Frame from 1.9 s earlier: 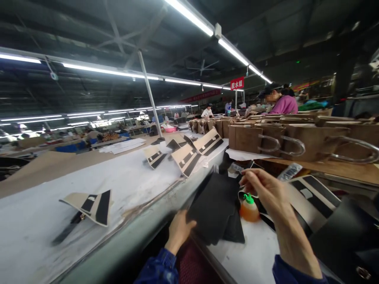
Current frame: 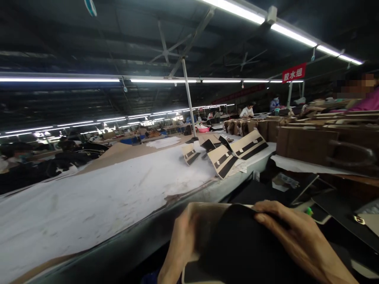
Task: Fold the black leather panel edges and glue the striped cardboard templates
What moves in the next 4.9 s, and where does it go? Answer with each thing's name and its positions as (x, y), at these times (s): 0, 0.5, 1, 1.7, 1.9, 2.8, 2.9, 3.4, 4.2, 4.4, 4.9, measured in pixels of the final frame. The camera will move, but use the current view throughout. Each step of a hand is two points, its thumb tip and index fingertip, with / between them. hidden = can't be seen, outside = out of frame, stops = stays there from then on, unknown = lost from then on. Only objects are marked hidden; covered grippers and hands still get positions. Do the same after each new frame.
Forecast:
black leather panel: (246, 248) (259, 264) (241, 255) (251, 268) (247, 269) (248, 272) (249, 272) (243, 263) (244, 252) (251, 253) (255, 254)
beige striped bag panel with black front: (203, 225) (230, 212) (220, 204) (237, 224) (234, 222) (235, 225) (236, 225) (233, 224) (233, 219) stops
left hand: (202, 208)/(206, 212) (215, 205)/(218, 205) (223, 212)/(225, 210) (238, 234)/(238, 222) (237, 234)/(240, 226) (227, 236)/(224, 223) (227, 235)/(226, 224) (209, 228)/(215, 232) (209, 226)/(212, 222) (215, 232)/(222, 225) (216, 229)/(226, 228)
right hand: (254, 213)/(251, 213) (234, 222)/(239, 228) (239, 215)/(228, 212) (261, 247)/(232, 228) (261, 251)/(233, 224) (252, 244)/(225, 226) (249, 244)/(225, 228) (251, 226)/(251, 224) (254, 210)/(252, 211) (256, 211)/(250, 213) (247, 209)/(240, 217)

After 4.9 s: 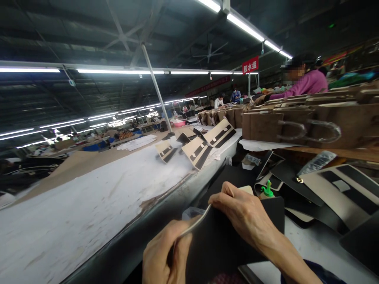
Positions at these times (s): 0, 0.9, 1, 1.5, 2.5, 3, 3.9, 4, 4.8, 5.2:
black leather panel: (225, 243) (214, 245) (213, 245) (212, 232) (228, 232) (226, 224) (234, 232) (233, 233) (228, 247) (224, 253)
beige striped bag panel with black front: (204, 215) (220, 193) (221, 191) (237, 184) (219, 191) (217, 192) (222, 194) (221, 194) (213, 201) (213, 203)
left hand: (186, 231)/(195, 227) (199, 236)/(203, 255) (199, 237)/(205, 251) (190, 226)/(199, 230) (192, 234)/(195, 214) (200, 214)/(208, 221) (206, 220)/(215, 220) (208, 217)/(216, 219) (205, 212)/(210, 231) (205, 214)/(207, 226)
right hand: (217, 198)/(212, 208) (215, 200)/(207, 201) (214, 201)/(206, 202) (212, 203)/(210, 214) (237, 182)/(242, 188) (232, 185)/(235, 190) (234, 188)/(242, 200) (234, 188)/(242, 201) (214, 206)/(215, 198) (214, 210)/(215, 205)

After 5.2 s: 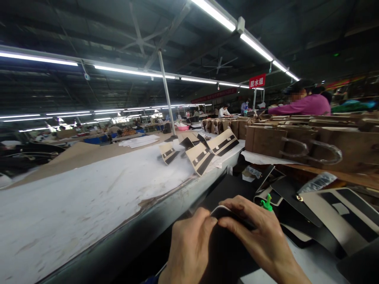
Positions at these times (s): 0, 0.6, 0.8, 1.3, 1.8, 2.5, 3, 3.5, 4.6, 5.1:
black leather panel: (226, 256) (220, 257) (222, 258) (224, 244) (211, 245) (205, 261) (203, 263) hidden hidden hidden
beige striped bag panel with black front: (218, 207) (215, 213) (217, 212) (210, 203) (202, 200) (200, 223) (221, 252) (201, 246) (199, 239) (261, 247)
left hand: (208, 217)/(210, 229) (202, 221)/(199, 242) (202, 225)/(203, 246) (199, 221)/(202, 225) (191, 218)/(195, 223) (205, 233)/(197, 233) (197, 227)/(196, 238) (162, 239)/(179, 206) unknown
right hand: (219, 214)/(220, 209) (220, 215)/(224, 225) (224, 210)/(236, 229) (242, 194)/(227, 202) (218, 213)/(217, 197) (213, 209)/(235, 234) (200, 223)/(190, 220) (225, 211)/(232, 223) (209, 226)/(207, 210) unknown

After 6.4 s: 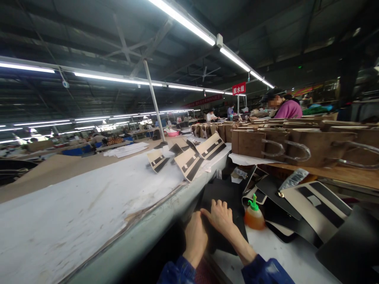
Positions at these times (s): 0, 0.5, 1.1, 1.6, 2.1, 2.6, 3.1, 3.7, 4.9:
black leather panel: (220, 209) (218, 213) (227, 212) (207, 254) (204, 264) (204, 265) (203, 265) (199, 268) (194, 266)
beige striped bag panel with black front: (189, 163) (189, 163) (186, 169) (197, 209) (202, 214) (204, 219) (200, 220) (196, 220) (189, 227)
left hand: (201, 225)/(203, 216) (199, 186)/(192, 178) (176, 165)/(175, 167) (177, 219)/(181, 209) unknown
right hand: (204, 208)/(212, 204) (221, 187)/(224, 195) (237, 184)/(236, 185) (210, 214)/(206, 215) (213, 235)/(201, 229) (219, 234)/(198, 226) (214, 230)/(194, 226) (211, 229)/(189, 223) (203, 221)/(205, 214)

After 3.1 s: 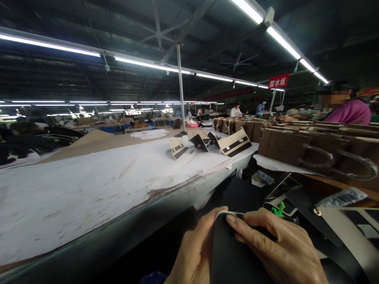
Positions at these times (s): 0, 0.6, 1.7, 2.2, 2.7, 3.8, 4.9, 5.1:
black leather panel: (234, 256) (228, 258) (222, 254) (223, 250) (236, 248) (214, 216) (244, 228) (247, 234)
beige striped bag panel with black front: (231, 212) (225, 211) (218, 217) (217, 212) (221, 223) (226, 183) (242, 191) (241, 194)
left hand: (225, 235)/(229, 211) (207, 227)/(214, 209) (193, 224)/(197, 220) (189, 224)/(190, 216) (200, 234)/(210, 228) (191, 205)/(194, 202) (214, 215)/(220, 201) (218, 217)/(226, 207)
right hand: (245, 227)/(226, 216) (240, 225)/(220, 213) (236, 215)/(236, 208) (244, 205)/(244, 202) (244, 205)/(230, 207) (254, 191)/(256, 197) (265, 193)/(269, 202) (265, 194)/(272, 203)

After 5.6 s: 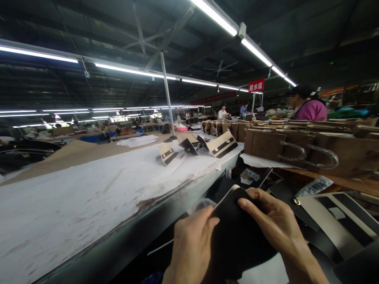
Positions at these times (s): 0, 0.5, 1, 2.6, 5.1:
black leather panel: (234, 237) (235, 240) (237, 245) hidden hidden
beige striped bag panel with black front: (227, 194) (224, 200) (224, 204) (204, 241) (377, 261)
left hand: (211, 217)/(221, 219) (208, 222)/(219, 218) (211, 225)/(221, 222) (168, 206)/(195, 191) (173, 165)/(170, 161)
right hand: (237, 197)/(245, 208) (241, 199)/(244, 205) (243, 199)/(250, 211) (223, 212)/(230, 226) (221, 217)/(221, 208)

